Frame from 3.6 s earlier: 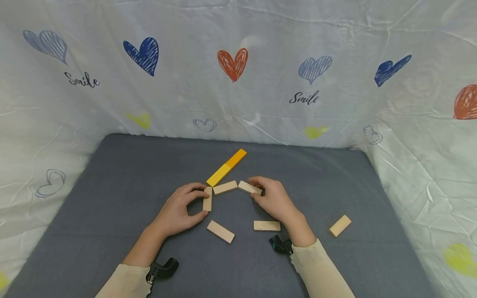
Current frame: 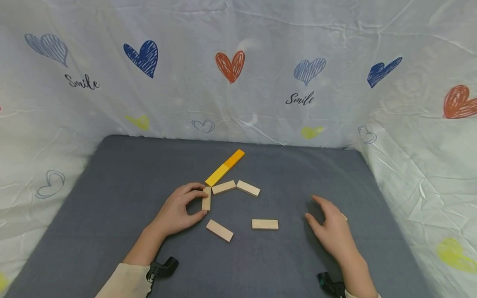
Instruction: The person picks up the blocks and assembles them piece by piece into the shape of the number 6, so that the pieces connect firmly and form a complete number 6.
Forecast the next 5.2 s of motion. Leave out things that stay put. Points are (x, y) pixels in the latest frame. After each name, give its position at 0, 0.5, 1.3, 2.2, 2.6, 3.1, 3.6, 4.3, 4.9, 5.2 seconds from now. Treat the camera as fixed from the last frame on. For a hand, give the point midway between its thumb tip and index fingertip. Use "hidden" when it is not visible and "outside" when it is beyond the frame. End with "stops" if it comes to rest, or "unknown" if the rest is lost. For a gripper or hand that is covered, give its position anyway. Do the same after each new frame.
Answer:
plain wooden block: (344, 218) (344, 218) (344, 218) (335, 223) (336, 224) (334, 223) (328, 220) (318, 211) (303, 208) (294, 207)
right hand: (308, 206) (318, 211) (329, 219) (333, 222) (334, 222) (332, 221) (326, 218) (316, 209) (301, 207) (293, 206)

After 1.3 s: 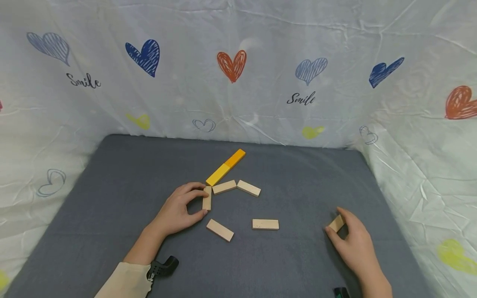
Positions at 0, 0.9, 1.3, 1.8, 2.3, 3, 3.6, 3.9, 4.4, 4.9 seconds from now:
plain wooden block: (337, 223) (336, 224) (337, 224) (335, 223) (329, 220) (319, 211) (304, 208) (295, 207) (285, 204) (275, 202)
right hand: (330, 219) (334, 222) (334, 222) (332, 221) (327, 218) (317, 209) (302, 207) (294, 206) (284, 203) (273, 201)

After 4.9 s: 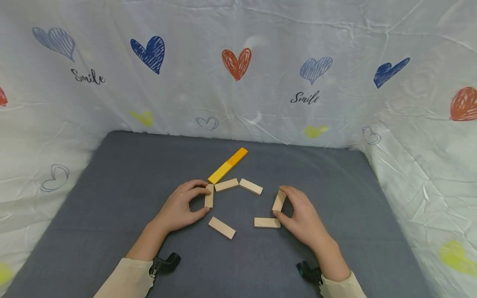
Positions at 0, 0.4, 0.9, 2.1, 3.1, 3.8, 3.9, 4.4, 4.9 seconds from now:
plain wooden block: (279, 201) (275, 200) (271, 201) (264, 203) stops
right hand: (275, 200) (271, 200) (267, 200) (260, 204) (259, 204) (258, 204) (258, 204) (259, 204) (265, 211)

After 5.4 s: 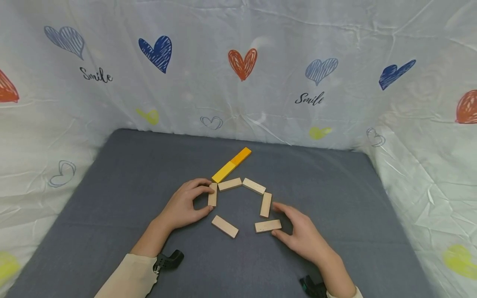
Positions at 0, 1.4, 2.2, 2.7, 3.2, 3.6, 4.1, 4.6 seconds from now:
plain wooden block: (268, 225) (268, 226) (261, 223) (257, 223) (253, 223) stops
right hand: (271, 219) (271, 222) (264, 219) (259, 218) (255, 219) stops

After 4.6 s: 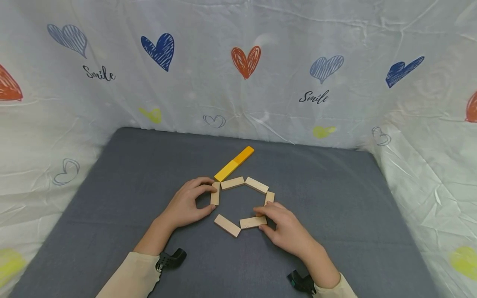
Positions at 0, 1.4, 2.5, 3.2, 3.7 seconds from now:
right hand: (255, 220) (226, 226) (223, 222) (224, 216) (223, 216)

